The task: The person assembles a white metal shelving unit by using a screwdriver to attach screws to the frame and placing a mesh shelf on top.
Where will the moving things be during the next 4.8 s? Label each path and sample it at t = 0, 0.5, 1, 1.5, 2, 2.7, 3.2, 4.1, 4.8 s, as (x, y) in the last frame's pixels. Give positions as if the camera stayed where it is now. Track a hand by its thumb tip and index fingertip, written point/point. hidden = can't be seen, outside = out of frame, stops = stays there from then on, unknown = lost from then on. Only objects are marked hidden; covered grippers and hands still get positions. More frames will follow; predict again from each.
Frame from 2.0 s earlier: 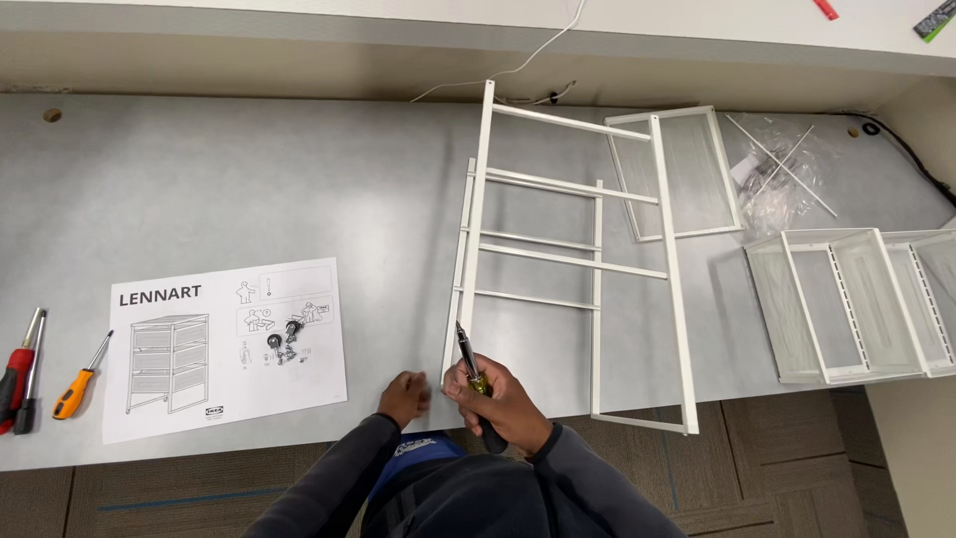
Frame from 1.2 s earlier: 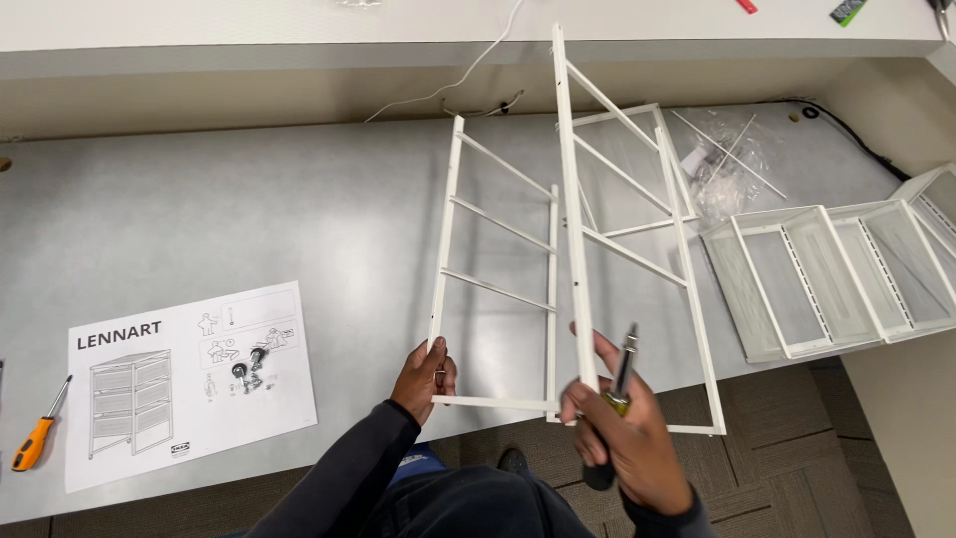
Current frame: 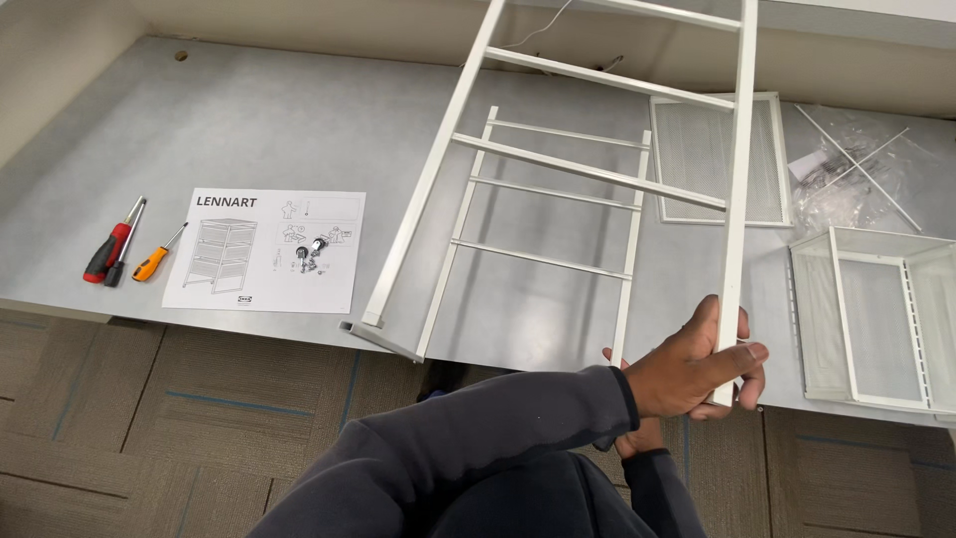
white metal shelving frame: (560, 187) (559, 197) (567, 212) (572, 224) (573, 213) (572, 215) (575, 213) (579, 209) (568, 210)
yellow and black screwdriver: hidden hidden hidden hidden (610, 430) (498, 325) (473, 316) (470, 314) (482, 308)
left hand: (741, 344)/(734, 334) (722, 322)/(719, 312) (697, 321)/(692, 317) (685, 323)/(682, 320) (689, 328)/(658, 324) (440, 323)/(434, 307) (443, 321)/(451, 313) (448, 319)/(452, 318) (436, 309)/(443, 288)
right hand: (618, 364)/(601, 343) (607, 353)/(599, 339) (628, 373)/(614, 365) (617, 368)/(613, 355) (611, 410)/(609, 412) (487, 294)/(471, 293) (448, 290)/(449, 300) (441, 285)/(446, 292) (435, 285)/(451, 291)

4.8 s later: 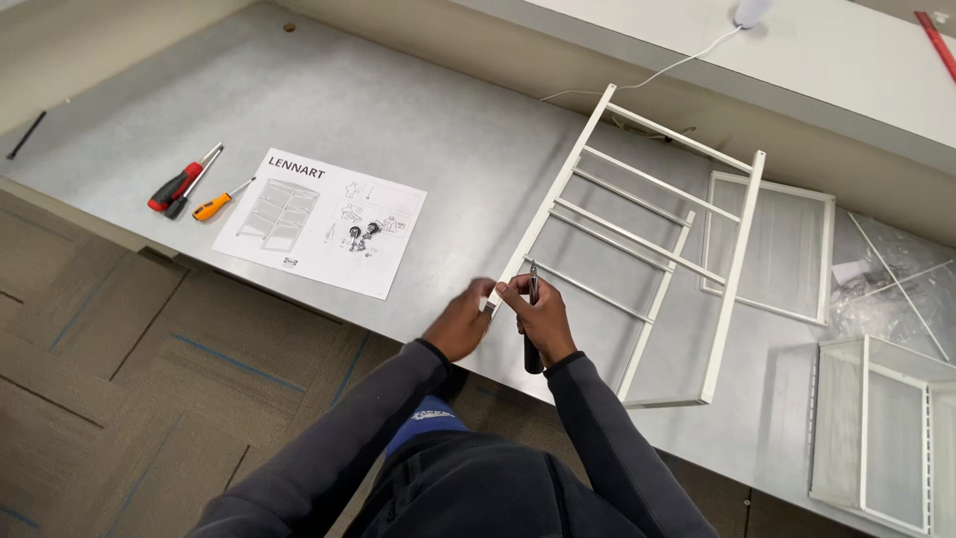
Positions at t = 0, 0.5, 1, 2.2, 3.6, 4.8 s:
yellow and black screwdriver: (533, 318) (537, 388) (541, 436) (427, 367) (425, 372) (458, 368)
small metal screw: hidden hidden hidden hidden (437, 324) (490, 318)
left hand: (485, 310)/(495, 293) (567, 241)/(569, 211) (490, 268)/(490, 246) (371, 268)/(376, 259) (437, 319)/(443, 322) (488, 320)/(496, 308)
right hand: (496, 286)/(507, 296) (530, 343)/(523, 362) (539, 395)/(529, 405) (414, 364)/(417, 357) (412, 370)/(435, 353) (446, 357)/(474, 354)

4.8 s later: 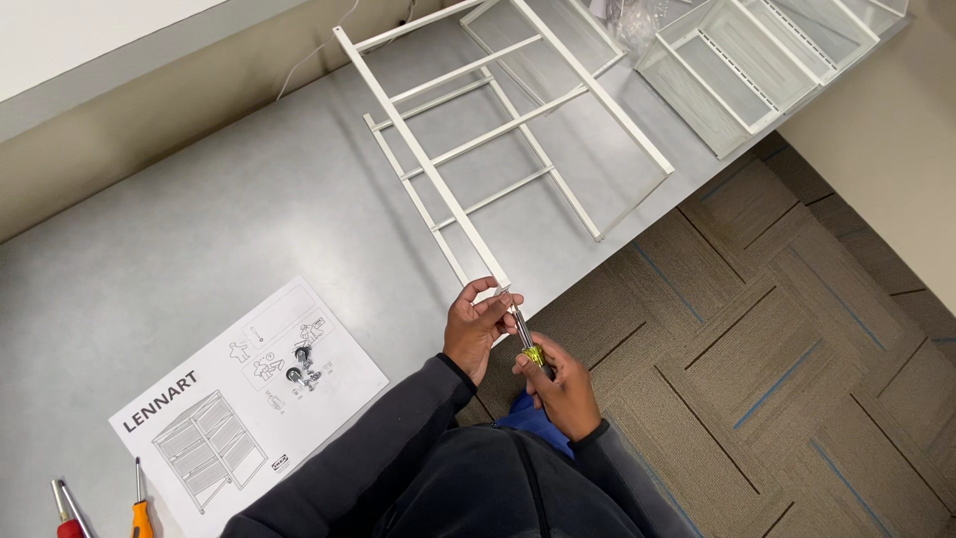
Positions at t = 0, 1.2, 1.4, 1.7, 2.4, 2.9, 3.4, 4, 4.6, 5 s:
yellow and black screwdriver: (533, 354) (519, 341) (515, 343) (515, 346) (535, 345) (538, 341) (542, 344) (543, 343) (537, 347) (534, 348)
small metal screw: (508, 297) (490, 285) (487, 285) (490, 286) (500, 290) stops
left hand: (512, 300)/(498, 286) (497, 304)/(494, 272) (492, 308)/(488, 273) (496, 309)/(490, 275) (508, 310)/(488, 272) (513, 313)/(496, 277) (518, 315)/(503, 281) (516, 308)/(510, 281) (498, 295)/(510, 284) (491, 293)/(506, 278)
right hand: (521, 359)/(525, 332) (524, 353)/(520, 346) (523, 360)/(520, 339) (522, 367)/(526, 354) (578, 366)/(562, 361) (580, 361)/(562, 368) (566, 368)/(570, 361) (544, 373)/(563, 349) (565, 357)/(531, 371) (541, 367)/(549, 345)

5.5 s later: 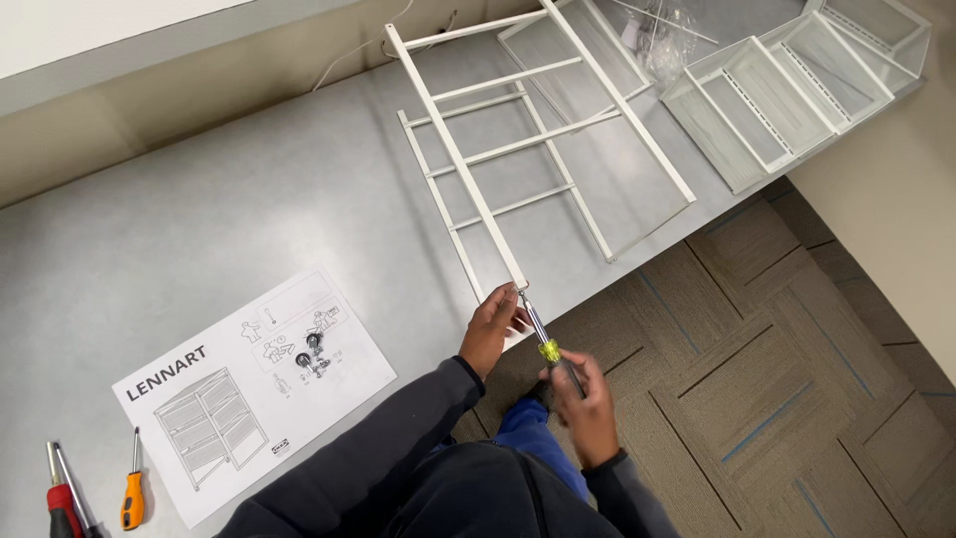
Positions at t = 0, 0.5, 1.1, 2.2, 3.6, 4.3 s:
left hand: (513, 291)/(523, 280) (525, 261)/(527, 265) (525, 262)/(524, 268) (530, 262)/(531, 272) (522, 258)/(528, 270) (516, 251)/(523, 262)
right hand: (553, 371)/(567, 343) (550, 366)/(564, 343) (542, 365)/(567, 351) (559, 351)/(531, 359) (547, 342)/(528, 354) (545, 329)/(536, 349)

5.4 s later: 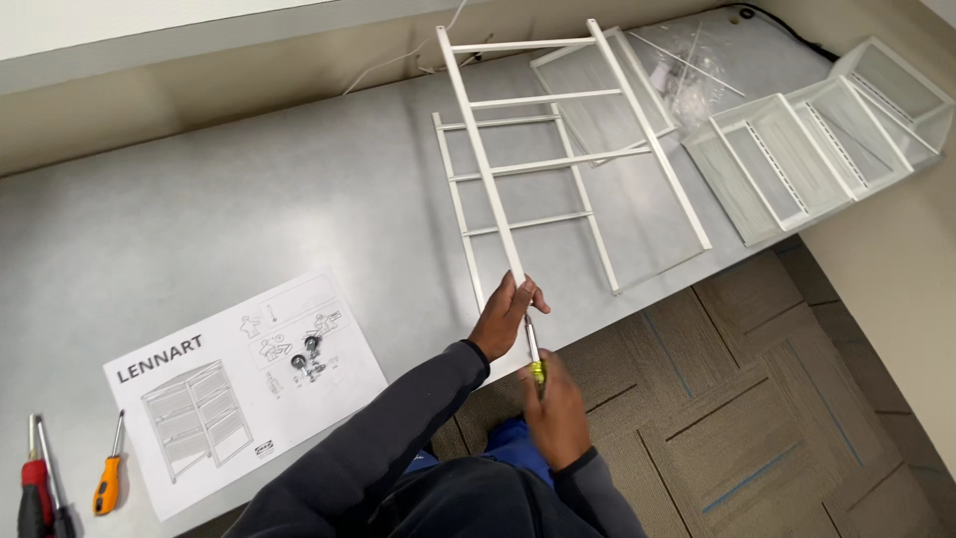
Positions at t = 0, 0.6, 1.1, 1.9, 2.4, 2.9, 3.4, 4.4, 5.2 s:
yellow and black screwdriver: (538, 371) (544, 372) (542, 351) (531, 405) (536, 462) (548, 480) (583, 507) (607, 517) (649, 531)
left hand: (527, 280)/(531, 295) (524, 281)/(532, 297) (435, 369)/(433, 366) (328, 387)/(333, 380) (322, 379)/(326, 369) (323, 366)/(313, 362) (311, 370)/(296, 368) (345, 394)/(352, 394) (518, 485)/(506, 477)
right hand: (526, 365)/(519, 373) (546, 349)/(535, 371) (530, 356)/(532, 346) (526, 400)/(529, 398) (521, 460)/(528, 459) (538, 479)/(545, 476) (574, 500)/(571, 503) (602, 519)/(599, 517) (645, 522)/(640, 528)

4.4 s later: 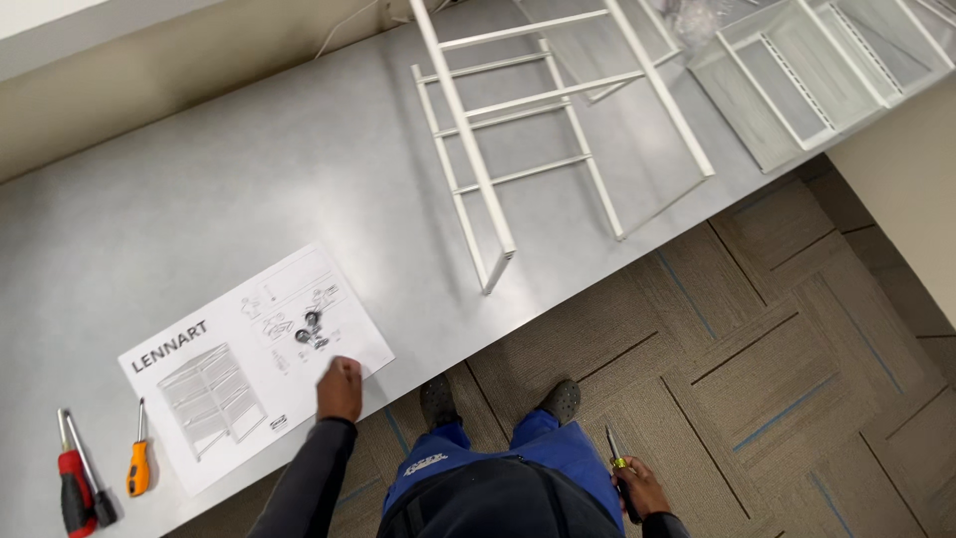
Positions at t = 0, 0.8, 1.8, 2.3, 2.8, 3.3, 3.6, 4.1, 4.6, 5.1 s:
yellow and black screwdriver: (620, 466) (664, 476) (724, 381) (756, 300) (744, 267) (761, 262) (767, 252) (749, 240) (731, 241) (734, 225)
small metal screw: hidden hidden hidden hidden (692, 232) (712, 230) (713, 221) (703, 199) (705, 186) (710, 169)
left hand: (344, 370)/(352, 369) (524, 443)/(511, 436) (592, 386)/(597, 386) (684, 288)/(690, 281) (687, 229)/(685, 230) (709, 224)/(702, 225) (719, 222)/(715, 222) (709, 201)/(708, 203) (705, 187)/(705, 193) (710, 160)/(714, 165)
right hand: (615, 468)/(612, 467) (660, 468)/(655, 474) (722, 381)/(710, 370) (752, 302)/(739, 285) (738, 274)/(726, 253) (760, 269)/(744, 236) (761, 261)/(742, 236) (745, 245)/(748, 263) (724, 256)/(731, 254) (730, 241)/(741, 226)

